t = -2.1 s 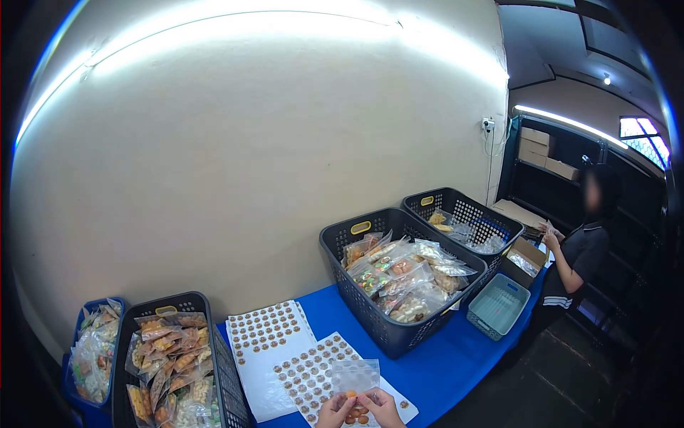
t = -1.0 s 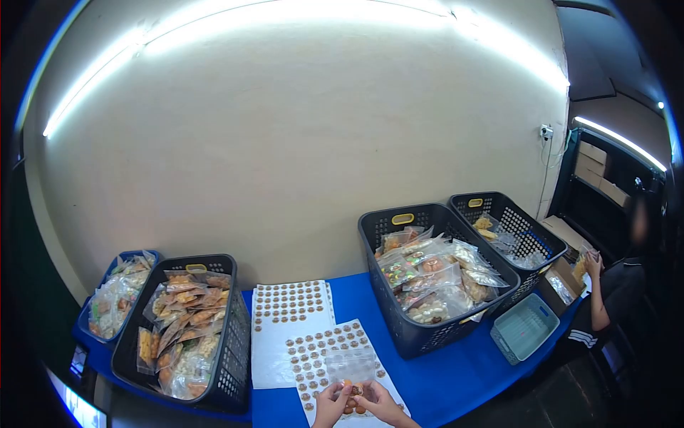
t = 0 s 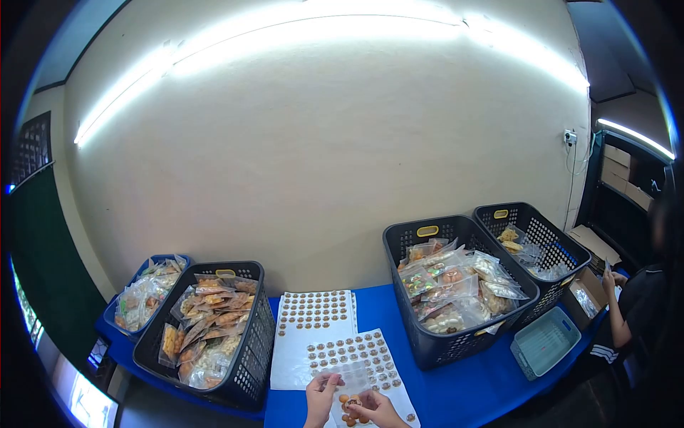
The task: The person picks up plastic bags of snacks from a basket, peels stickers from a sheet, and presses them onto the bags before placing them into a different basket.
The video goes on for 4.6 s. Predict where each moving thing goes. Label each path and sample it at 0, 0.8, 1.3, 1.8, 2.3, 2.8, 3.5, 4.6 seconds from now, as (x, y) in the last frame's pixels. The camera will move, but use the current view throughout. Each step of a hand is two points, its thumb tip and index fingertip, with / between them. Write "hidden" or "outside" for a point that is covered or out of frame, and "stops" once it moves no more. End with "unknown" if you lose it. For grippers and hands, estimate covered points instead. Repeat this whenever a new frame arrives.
clear zip bag of round brown snacks: (353, 392) (349, 375) (325, 377) (353, 376) (362, 381) (376, 389) (339, 374) (368, 361)
left hand: (335, 377)/(338, 378) (339, 359)/(334, 359) (310, 350)/(313, 354) (345, 366)/(338, 357) (359, 372)/(358, 370) (378, 369)/(377, 368) (324, 355)/(331, 360) (361, 367)/(369, 367)
right hand: (352, 405)/(353, 398) (354, 366)/(358, 367) (336, 379)/(342, 381) (371, 371)/(373, 373) (376, 376)/(388, 359) (384, 375)/(385, 376) (347, 380)/(352, 381) (384, 379)/(378, 384)

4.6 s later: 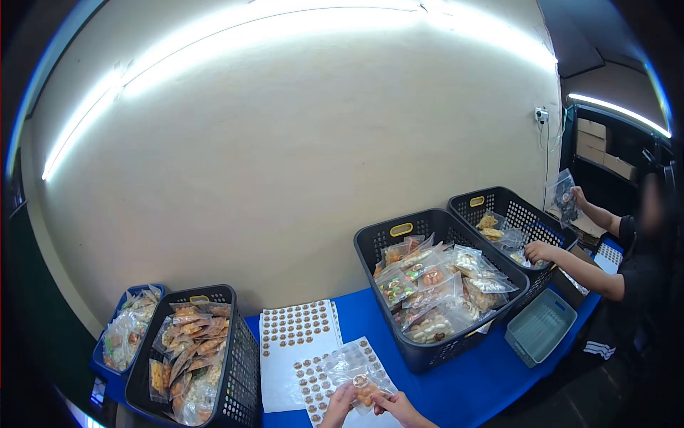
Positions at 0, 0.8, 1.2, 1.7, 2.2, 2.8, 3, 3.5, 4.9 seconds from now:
clear zip bag of round brown snacks: (356, 377) (372, 329) (427, 284) stops
clear zip bag of orange snacks: hidden hidden hidden hidden (202, 365) (274, 371) (318, 390) (251, 414) (267, 417)
left hand: (348, 387)/(357, 385) (334, 397)/(336, 383) (293, 413)/(291, 401) (192, 339)/(190, 333) (208, 366)/(206, 364) (261, 366)/(251, 350) (310, 393)/(298, 382) (257, 424)/(261, 418) (272, 425)/(275, 420)
right hand: (374, 397)/(369, 402) (389, 353)/(390, 364) (386, 341)/(379, 337) (414, 361)/(409, 361) (416, 376)/(411, 377) (346, 402)/(341, 396) (328, 410)/(325, 412) outside/(321, 423) outside

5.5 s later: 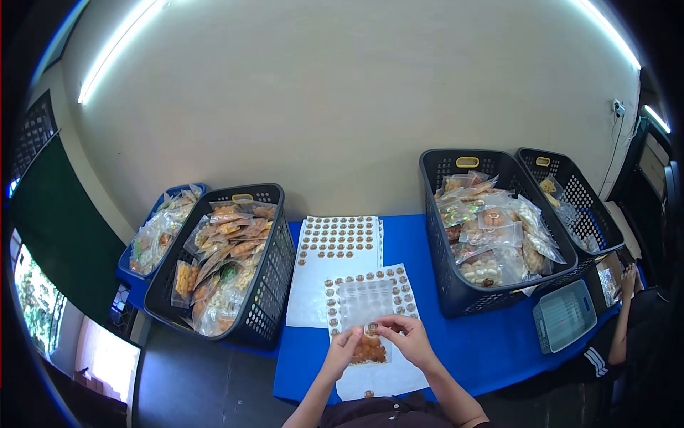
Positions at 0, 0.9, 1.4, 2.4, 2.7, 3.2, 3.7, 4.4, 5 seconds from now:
clear zip bag of orange snacks: (367, 324) (375, 318) (375, 319) (370, 321) (364, 322) (366, 323) (373, 325) (379, 319) (384, 322)
right hand: (379, 331)/(378, 317) (383, 327)/(393, 312) (383, 327)/(394, 314) (378, 331)/(389, 321) (388, 323)/(404, 308) (380, 329)/(391, 312) (380, 330)/(386, 322) (375, 332)/(391, 314) (383, 335)/(394, 318)

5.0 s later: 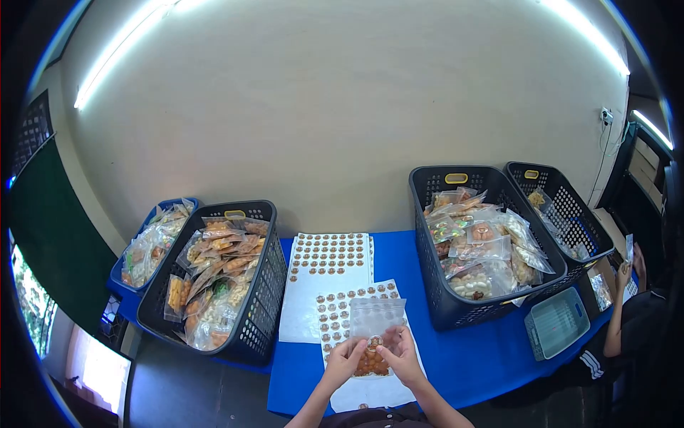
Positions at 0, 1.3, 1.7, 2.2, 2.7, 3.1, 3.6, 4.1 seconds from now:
clear zip bag of orange snacks: (377, 336) (389, 342) (388, 343) (390, 340) (383, 335) (383, 331) (379, 350) (383, 349)
round brown logo sticker: (376, 342) (388, 348) (387, 348) (393, 348) (383, 340) (380, 339) (382, 346) (385, 354)
left hand: (363, 341)/(369, 342) (383, 347)/(386, 349) (381, 346)/(384, 347) (389, 354)/(388, 350) (380, 340)/(380, 341) (374, 341)/(375, 338) (371, 330)/(371, 329) (376, 334)/(374, 333)
right hand: (377, 348)/(387, 332) (392, 349)/(395, 347) (391, 353)/(392, 346) (396, 340)/(395, 343) (386, 342)/(389, 340) (383, 342)/(388, 337) (380, 351)/(380, 346) (389, 332)/(388, 329)

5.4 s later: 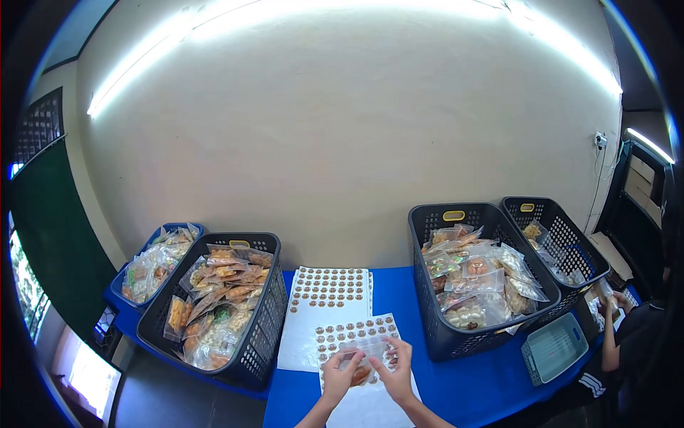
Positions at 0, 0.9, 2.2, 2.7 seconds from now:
clear zip bag of orange snacks: (366, 362) (370, 360) (369, 344) (471, 257)
left hand: (362, 356)/(362, 353) (353, 346)/(355, 348) (358, 363)/(368, 364) (345, 365)/(358, 365)
right hand: (378, 357)/(382, 345) (393, 348)/(390, 348) (383, 372)/(380, 382) (461, 298)/(452, 295)

